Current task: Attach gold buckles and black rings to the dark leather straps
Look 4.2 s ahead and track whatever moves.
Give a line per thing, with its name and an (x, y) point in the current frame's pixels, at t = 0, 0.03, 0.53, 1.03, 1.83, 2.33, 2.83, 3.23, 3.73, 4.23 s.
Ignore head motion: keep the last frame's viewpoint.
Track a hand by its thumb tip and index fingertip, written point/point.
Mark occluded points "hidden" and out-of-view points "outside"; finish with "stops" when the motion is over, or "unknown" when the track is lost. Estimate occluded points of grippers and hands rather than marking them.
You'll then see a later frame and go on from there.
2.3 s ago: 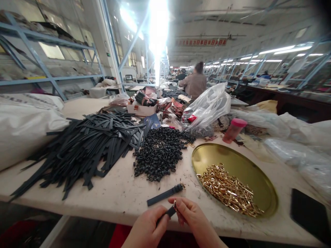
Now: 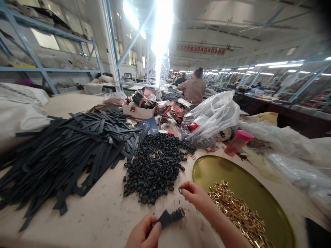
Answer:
dark leather strap: (163, 221) (163, 220) (164, 247) outside outside outside outside outside outside outside
black ring: (181, 189) (180, 193) (173, 237) (174, 243) (172, 245) hidden hidden hidden hidden hidden
right hand: (182, 190)/(180, 192) (181, 193)/(179, 196) (174, 238)/(168, 238) outside/(170, 236) outside/(170, 222) outside outside outside outside outside

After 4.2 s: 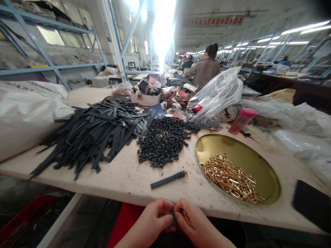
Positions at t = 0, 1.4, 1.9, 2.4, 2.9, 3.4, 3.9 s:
dark leather strap: (174, 219) (161, 174) stops
dark leather strap: hidden hidden hidden (168, 186) (159, 179) (167, 180) (170, 188)
gold buckle: (186, 218) hidden hidden hidden hidden hidden (177, 168)
black ring: hidden hidden hidden hidden hidden (177, 167) (177, 179)
left hand: (173, 222)/(176, 212) (147, 158)/(149, 159) (125, 150)/(125, 151) (169, 194)/(171, 193) (162, 180)/(164, 176) (169, 178)/(172, 180) (172, 192)/(175, 196)
right hand: (176, 214)/(175, 219) (175, 170)/(173, 167) (179, 168)/(179, 167) (172, 167)/(169, 169) (176, 159)/(175, 159) (178, 165)/(179, 166) (178, 178)/(177, 177)

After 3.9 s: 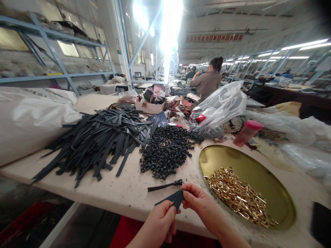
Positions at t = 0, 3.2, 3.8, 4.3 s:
dark leather strap: (175, 203) (177, 192) (175, 208) (178, 208)
gold buckle: hidden (197, 174) (184, 198) (175, 207)
left hand: (176, 208)/(180, 212) (177, 194)/(177, 202) (175, 211)/(178, 219) (178, 214)/(177, 218)
right hand: (184, 192)/(182, 191) (198, 173)/(196, 174) (185, 194)/(180, 193) (177, 208)/(175, 208)

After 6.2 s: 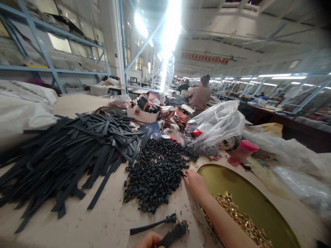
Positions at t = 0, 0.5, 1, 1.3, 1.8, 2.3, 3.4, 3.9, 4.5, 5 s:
dark leather strap: hidden (169, 247) outside outside outside outside outside outside outside outside
black ring: (185, 176) (181, 230) outside outside outside hidden hidden hidden hidden hidden
right hand: (186, 177)/(185, 176) (183, 225)/(182, 236) outside outside outside/(169, 239) outside outside outside outside outside

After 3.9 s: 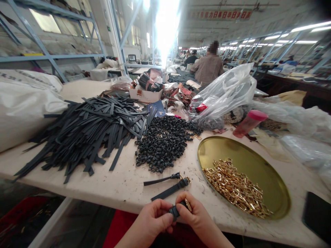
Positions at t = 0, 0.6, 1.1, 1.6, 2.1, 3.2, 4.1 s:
dark leather strap: (173, 213) (177, 231) outside (179, 213) (168, 190) (163, 190) (163, 190)
dark leather strap: hidden hidden hidden hidden hidden (163, 204) (126, 174)
gold buckle: (188, 205) (192, 229) (198, 246) hidden hidden hidden hidden
left hand: (177, 216)/(175, 212) (181, 233)/(178, 228) outside/(183, 242) (183, 214)/(186, 226) (122, 155)/(121, 155) (168, 209)/(169, 206) (126, 174)/(124, 171)
right hand: (176, 206)/(178, 209) (179, 225)/(180, 227) (185, 247)/outside (181, 206)/(175, 207) (174, 178)/(173, 171) (180, 162)/(178, 160) (180, 160)/(183, 162)

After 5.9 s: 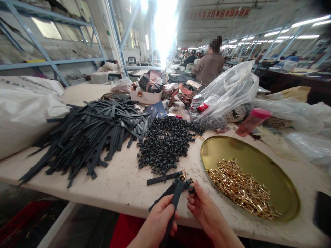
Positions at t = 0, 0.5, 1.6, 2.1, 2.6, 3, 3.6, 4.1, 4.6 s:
dark leather strap: (173, 207) (176, 198) (183, 223) (179, 200) (176, 183) (171, 192) (175, 210) (174, 206) (174, 206)
gold buckle: hidden hidden hidden hidden (197, 169) (181, 198) (181, 218) (183, 212) (182, 210)
black ring: (191, 190) (189, 188) (188, 221) hidden hidden hidden hidden hidden hidden
left hand: (177, 205)/(180, 197) (177, 200)/(180, 204) (180, 229)/(183, 241) unknown
right hand: (194, 183)/(192, 188) (192, 185)/(190, 188) (186, 228)/(183, 219) (196, 188)/(194, 188) (200, 170)/(199, 175) (184, 208)/(178, 192) (178, 226)/(181, 225) (178, 221)/(179, 226) (179, 221)/(180, 227)

